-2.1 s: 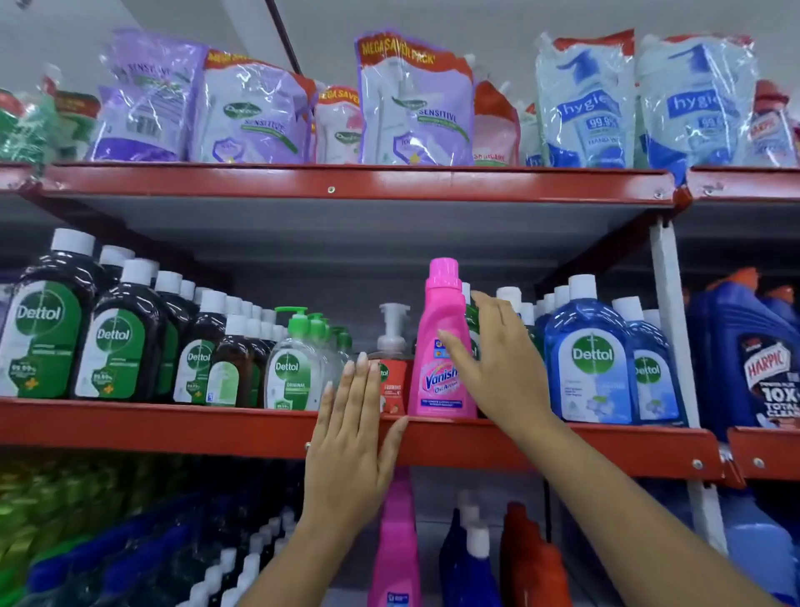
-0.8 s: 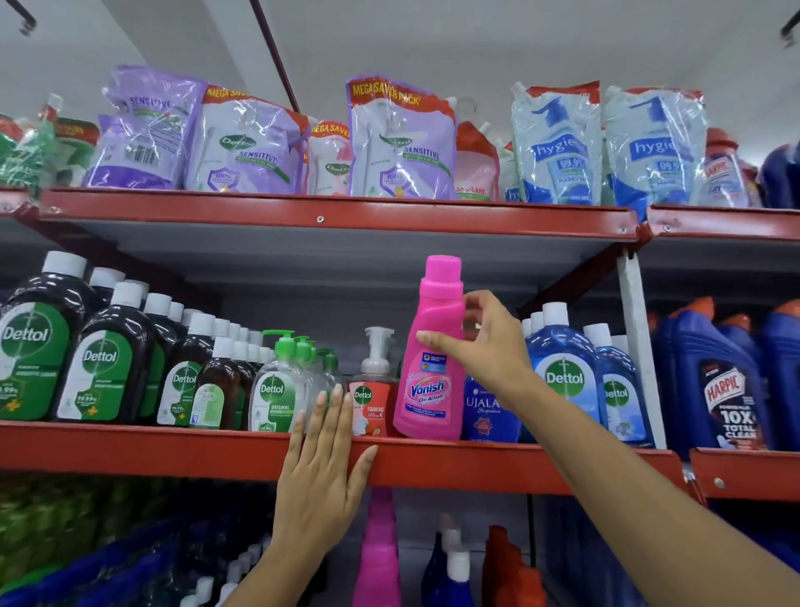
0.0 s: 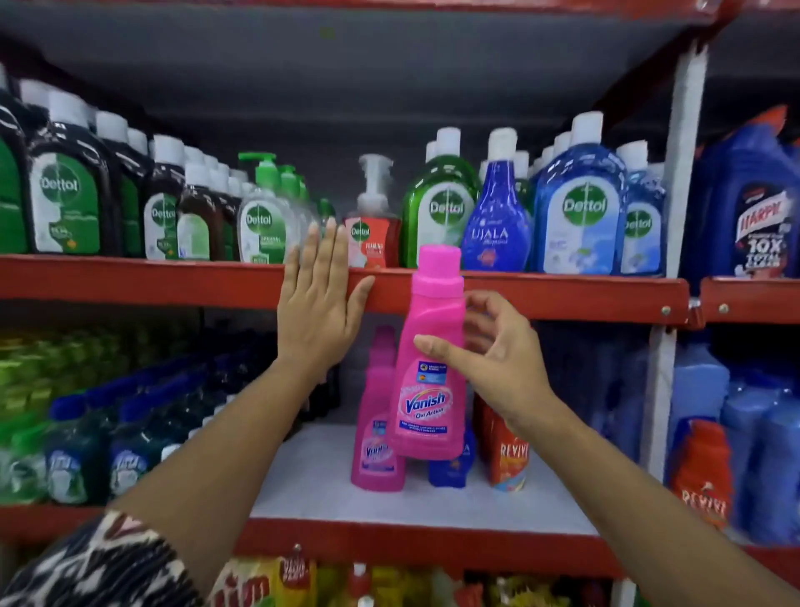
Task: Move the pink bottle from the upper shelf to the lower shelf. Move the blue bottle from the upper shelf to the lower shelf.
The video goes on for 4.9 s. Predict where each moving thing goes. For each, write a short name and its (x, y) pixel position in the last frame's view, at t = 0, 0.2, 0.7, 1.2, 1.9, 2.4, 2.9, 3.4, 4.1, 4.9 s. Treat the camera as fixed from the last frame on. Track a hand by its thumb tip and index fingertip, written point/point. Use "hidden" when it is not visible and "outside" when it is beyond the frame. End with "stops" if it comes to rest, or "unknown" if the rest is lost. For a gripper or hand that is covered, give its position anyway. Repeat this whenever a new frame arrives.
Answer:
pink Vanish bottle: (430, 358) (412, 402) (383, 440) stops
blue Ujala bottle: (498, 213) (498, 213) (498, 213) (498, 213) (498, 213) (497, 214) (498, 202) (502, 266) (468, 448) (463, 461)
right hand: (420, 346)/(446, 305) (401, 394)/(430, 357) (369, 434)/(396, 397) (370, 438)/(396, 400) (468, 326)/(512, 264) (494, 218)/(517, 207) (497, 206)/(517, 181) (514, 284)/(528, 240) (474, 464)/(483, 425) (464, 481)/(491, 432)

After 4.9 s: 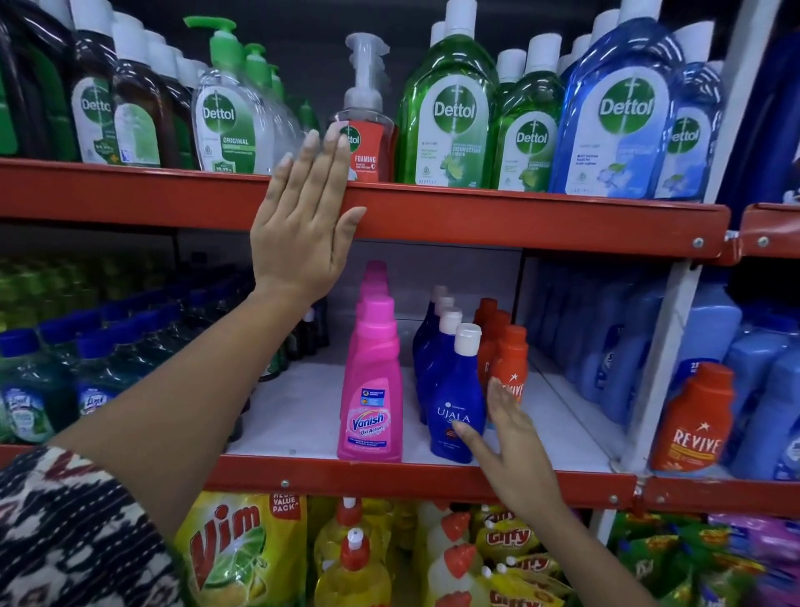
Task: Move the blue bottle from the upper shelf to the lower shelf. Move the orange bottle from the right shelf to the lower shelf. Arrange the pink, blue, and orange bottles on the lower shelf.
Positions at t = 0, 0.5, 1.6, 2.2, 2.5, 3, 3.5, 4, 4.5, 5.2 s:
orange Revive bottle: (695, 421) (695, 421) (708, 422) (582, 403) (533, 406) (529, 405) stops
left hand: (354, 195)/(334, 133) (411, 227)/(383, 160) (408, 229)/(382, 165) (405, 228)/(381, 164) (405, 228)/(381, 165) (408, 229)/(381, 166) (393, 396)/(370, 337) (366, 422)/(347, 392) (358, 423)/(343, 393) (451, 401)/(431, 367)
right hand: (459, 420)/(489, 372) (632, 431)/(670, 394) (685, 417)/(732, 398) (570, 405)/(600, 373) (525, 406)/(550, 375) (519, 400)/(558, 364) (436, 430)/(465, 378) (381, 421)/(398, 393) (377, 417)/(394, 391) (485, 411)/(495, 389)

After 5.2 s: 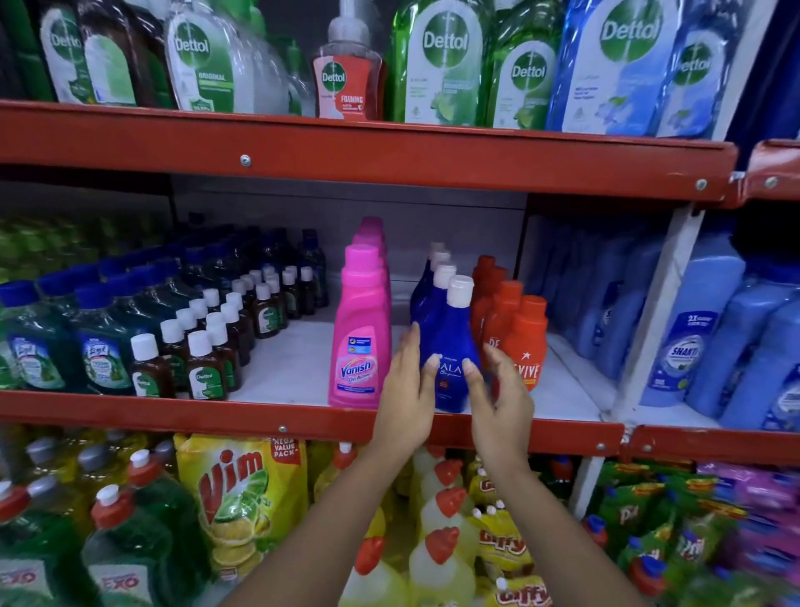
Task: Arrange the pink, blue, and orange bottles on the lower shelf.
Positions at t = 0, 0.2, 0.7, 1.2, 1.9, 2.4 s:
left hand: (439, 354)/(421, 322) (434, 354)/(427, 344) (438, 360)/(424, 355) (456, 365)/(448, 350) (515, 393)/(504, 349) (524, 395)/(519, 350)
right hand: (472, 363)/(484, 343) (468, 361)/(469, 348) (464, 363)/(465, 352) (532, 369)/(539, 354) (534, 354)/(533, 363) (534, 358)/(539, 351)

